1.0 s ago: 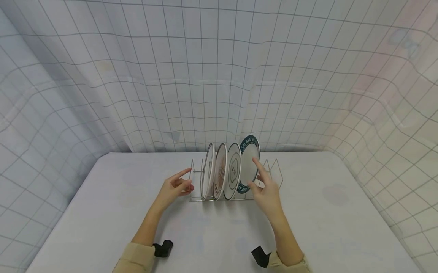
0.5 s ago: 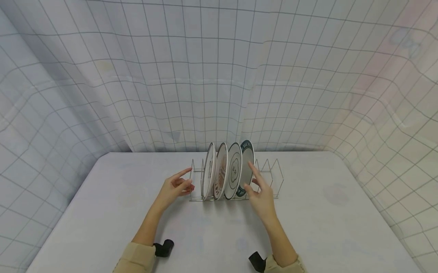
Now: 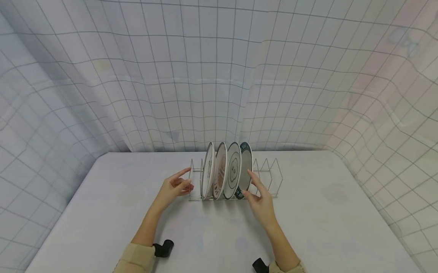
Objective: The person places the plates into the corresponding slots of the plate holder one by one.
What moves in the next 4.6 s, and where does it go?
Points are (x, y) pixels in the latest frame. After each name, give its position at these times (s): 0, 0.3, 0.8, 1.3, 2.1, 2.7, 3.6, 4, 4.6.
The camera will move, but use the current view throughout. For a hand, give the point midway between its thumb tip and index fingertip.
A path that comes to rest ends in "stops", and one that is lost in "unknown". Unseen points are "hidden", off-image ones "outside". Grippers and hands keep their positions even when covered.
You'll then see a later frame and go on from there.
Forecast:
green-rimmed white plate: (245, 170) (245, 170) (245, 170) (247, 168) (250, 162) (249, 162) (250, 162) (249, 161) (247, 155)
left hand: (184, 174) (182, 173) (185, 163) (187, 167) (187, 176) (189, 174) (190, 174) (190, 178) (193, 188)
right hand: (239, 182) (257, 177) (266, 180) (268, 170) (268, 158) (244, 181) (199, 193) (200, 195) (209, 200)

